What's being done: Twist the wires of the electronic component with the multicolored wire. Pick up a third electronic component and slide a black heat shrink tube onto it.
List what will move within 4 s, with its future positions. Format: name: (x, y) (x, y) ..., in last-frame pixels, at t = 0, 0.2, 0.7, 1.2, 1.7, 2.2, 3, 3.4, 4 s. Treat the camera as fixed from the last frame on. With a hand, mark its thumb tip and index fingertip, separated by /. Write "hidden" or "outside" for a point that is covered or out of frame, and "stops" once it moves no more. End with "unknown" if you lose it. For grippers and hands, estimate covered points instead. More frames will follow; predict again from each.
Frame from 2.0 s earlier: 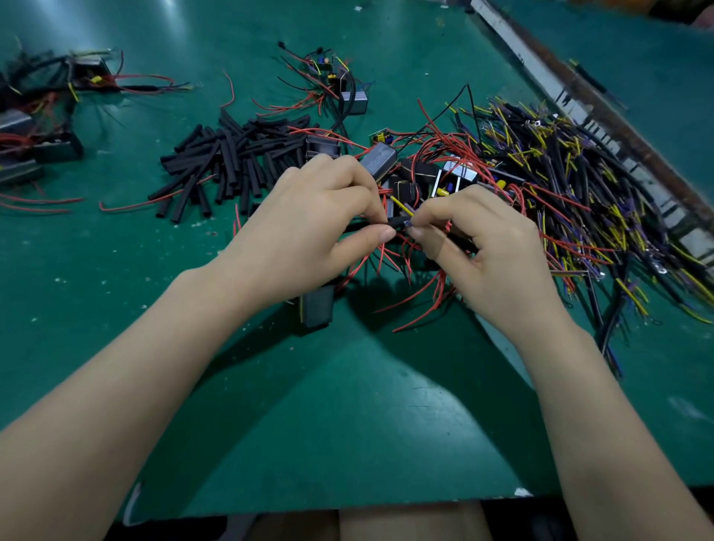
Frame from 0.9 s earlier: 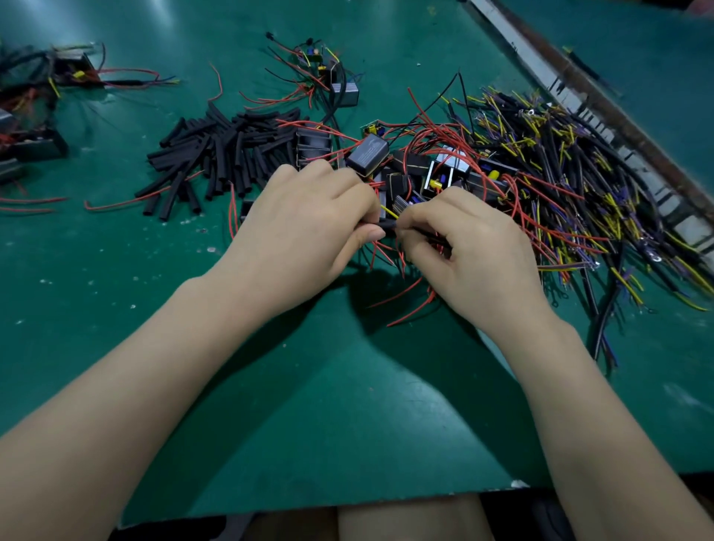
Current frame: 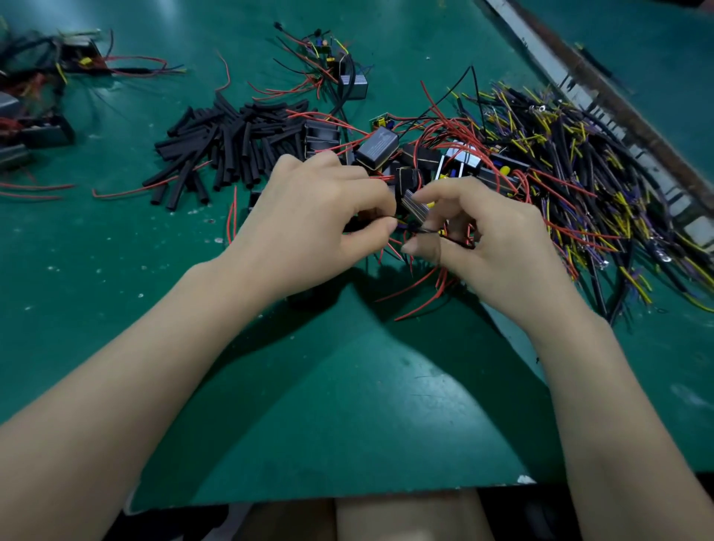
black component assembly with sleeved wires: (303, 293) (294, 291) (288, 307) (288, 298) (288, 300) (286, 306) (286, 285) (282, 289) (287, 319)
left hand: (395, 216)/(381, 218) (392, 218)/(381, 217) (400, 228)/(377, 224) (393, 224)/(382, 227) (393, 205)/(387, 211) (402, 210)/(389, 210) (338, 108)/(330, 109) (309, 164)/(312, 178) (369, 257)/(351, 190)
right hand: (406, 241)/(413, 207) (418, 228)/(418, 219) (414, 229)/(413, 222) (416, 219)/(415, 214) (423, 209)/(422, 205) (414, 214)/(411, 210) (425, 212)/(423, 203) (420, 216)/(411, 191) (412, 200)/(396, 182)

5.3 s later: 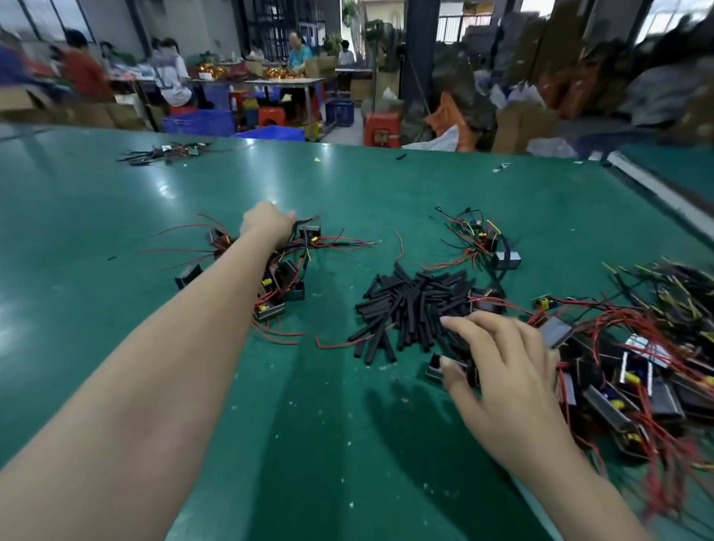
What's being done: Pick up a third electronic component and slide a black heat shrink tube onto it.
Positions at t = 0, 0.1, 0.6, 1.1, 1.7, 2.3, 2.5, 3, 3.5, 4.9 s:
silver-black component with red and black leads: hidden hidden hidden hidden hidden (612, 370) (568, 338) (504, 311) (519, 367) (570, 519)
left hand: (293, 211)/(271, 224) (294, 207)/(277, 222) (466, 275)/(471, 254) (564, 368)/(587, 358) (575, 413)/(595, 395) (641, 410)/(638, 372) (595, 360)/(589, 371) (508, 318)/(536, 341) (567, 378)/(563, 366) (628, 408)/(658, 414)
right hand: (449, 364)/(448, 323) (447, 361)/(451, 321) (507, 342)/(509, 320) (605, 396)/(611, 389) (570, 354)/(600, 366) (659, 327)/(684, 284) outside outside outside outside/(650, 457)

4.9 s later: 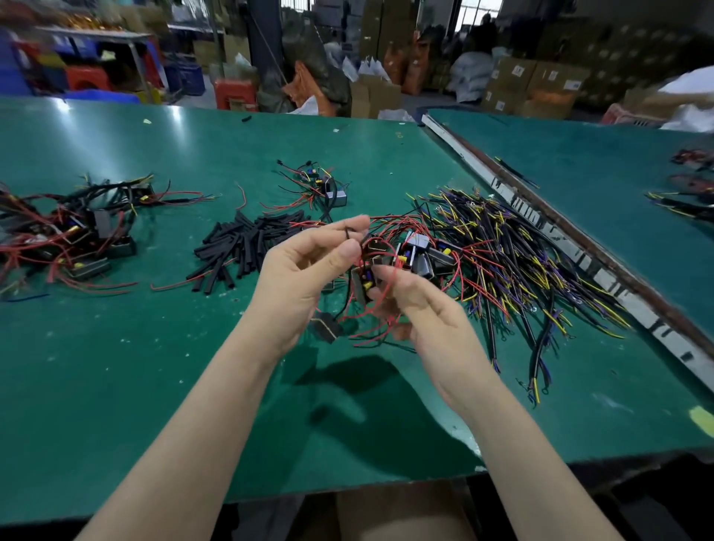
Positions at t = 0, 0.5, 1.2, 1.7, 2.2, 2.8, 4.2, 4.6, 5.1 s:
silver-black component with red and black leads: (326, 327) (331, 329) (260, 367) (241, 353) (234, 349) (237, 346) (232, 351) (232, 346) (239, 338)
silver-black component with red leads: (364, 281) (356, 321) (302, 369) (278, 360) (269, 357) (275, 354) (269, 353) (268, 347) (273, 337)
black heat shrink tube: hidden hidden hidden hidden hidden (283, 203) (276, 229) (270, 237) (271, 251)
left hand: (354, 248)/(363, 243) (291, 235)/(288, 235) (247, 273)/(257, 283) (266, 278)/(278, 271) (269, 271)/(280, 268) (272, 265)/(274, 271) (270, 263)/(273, 266) (267, 260)/(270, 262) (263, 273)/(248, 238)
right hand: (396, 279)/(370, 276) (374, 229)/(366, 232) (268, 239)/(287, 252) (254, 239)/(229, 243) (258, 249)/(238, 251) (286, 182)/(288, 170) (279, 205)/(283, 191) (273, 214)/(278, 201) (277, 224)/(295, 210)

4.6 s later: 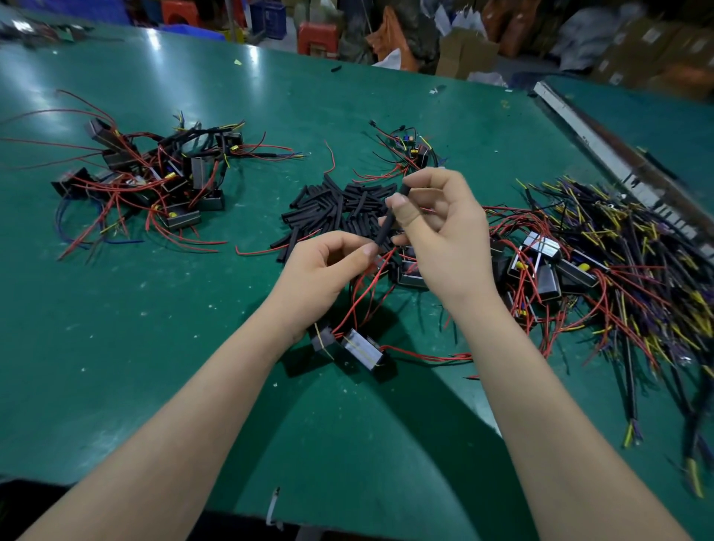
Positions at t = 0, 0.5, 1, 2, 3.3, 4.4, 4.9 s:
silver-black component with red and black leads: (325, 340) (333, 332) (331, 333) (313, 306) (293, 320) (288, 324) (293, 318)
silver-black component with red leads: (363, 349) (370, 339) (369, 343) (333, 321) (322, 331) (324, 327) (328, 327)
black heat shrink tube: (387, 224) (380, 238) (378, 238) (369, 240) (317, 273) (302, 276) (304, 276)
left hand: (374, 248)/(379, 252) (372, 266)/(356, 219) (359, 288)/(369, 266) (355, 273)/(356, 255) (326, 231)/(337, 241) (325, 239)/(338, 249) (329, 234)/(340, 243)
right hand: (394, 196)/(408, 182) (394, 208)/(418, 194) (378, 217)/(398, 195) (380, 209)/(369, 220) (363, 237)/(362, 243) (330, 241)/(314, 236) (380, 165)/(388, 143)

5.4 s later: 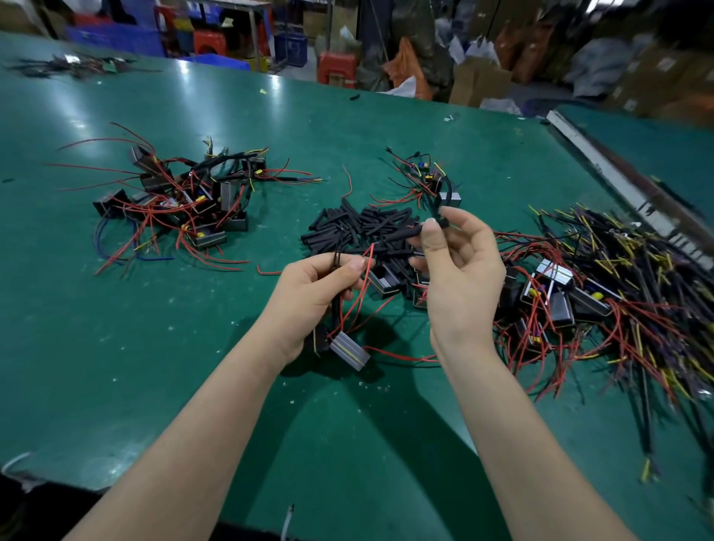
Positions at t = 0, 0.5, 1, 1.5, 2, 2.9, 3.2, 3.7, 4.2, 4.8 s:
silver-black component with red and black leads: (319, 339) (320, 337) (322, 347) (322, 351) (327, 346) (334, 337) (353, 335) (354, 348) (337, 358) hidden
silver-black component with red leads: (350, 351) (351, 351) (350, 366) (352, 371) (355, 360) (362, 342) (379, 342) (386, 359) (370, 373) (431, 425)
black heat shrink tube: (336, 301) (336, 304) (342, 296) (348, 288) (348, 290) (348, 277) (359, 282) (366, 306) (369, 282) hidden
black heat shrink tube: (411, 231) (398, 235) (402, 249) (399, 251) (394, 250) (379, 277) (394, 283) (385, 300) hidden hidden
left hand: (360, 264)/(371, 265) (360, 262)/(370, 263) (380, 280)/(384, 289) (385, 297)/(380, 306) (384, 307)/(375, 285) (376, 301)/(371, 282) (391, 299)/(389, 311) (373, 259)/(393, 266) (403, 287)/(391, 304) (507, 326)/(492, 351)
right hand: (429, 223)/(443, 211) (414, 226)/(426, 216) (408, 236)/(411, 218) (387, 245)/(403, 221) (377, 260)/(393, 220) (398, 240)/(384, 246) (413, 237)/(396, 237) (396, 242)/(385, 243) (405, 251)/(395, 258) (510, 326)/(519, 336)

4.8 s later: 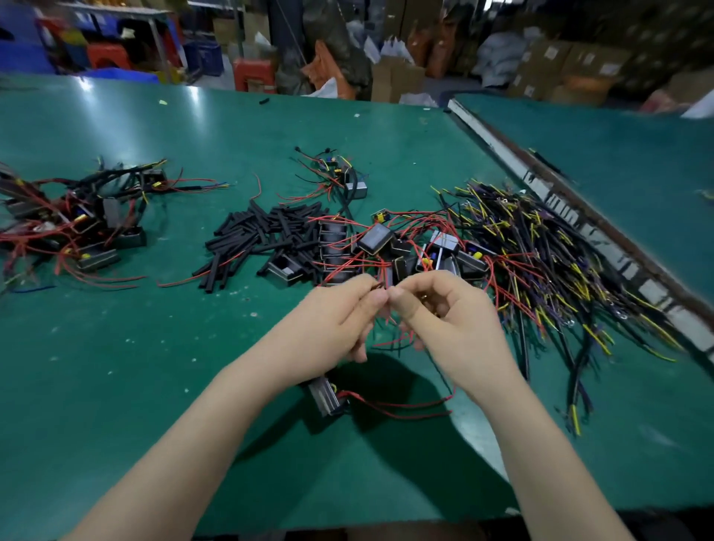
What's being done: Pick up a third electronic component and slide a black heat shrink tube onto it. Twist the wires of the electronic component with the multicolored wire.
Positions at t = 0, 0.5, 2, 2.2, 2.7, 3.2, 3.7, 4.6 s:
silver-black component with red leads: (325, 396) (387, 381) (395, 372) (392, 371) (388, 373) (384, 374) (384, 373) (386, 379)
black heat shrink tube: hidden hidden (405, 325) (401, 324) (392, 322) (389, 326) hidden hidden
black-sleeved yellow and purple wire: hidden hidden (461, 326) (459, 331) (456, 331) (430, 265) (428, 261) (439, 264)
left hand: (385, 292)/(375, 317) (442, 287)/(439, 313) (421, 270)/(433, 269) (420, 271)/(424, 260) (412, 265)/(415, 271) (409, 263)/(416, 276) (424, 275)/(419, 291) (426, 276)/(426, 285)
right hand: (387, 292)/(393, 299) (539, 239)/(532, 235) (436, 256)/(440, 228) (426, 265)/(436, 238) (427, 264)/(446, 239) (433, 257)/(460, 226) (427, 261)/(435, 233) (442, 261)/(455, 235)

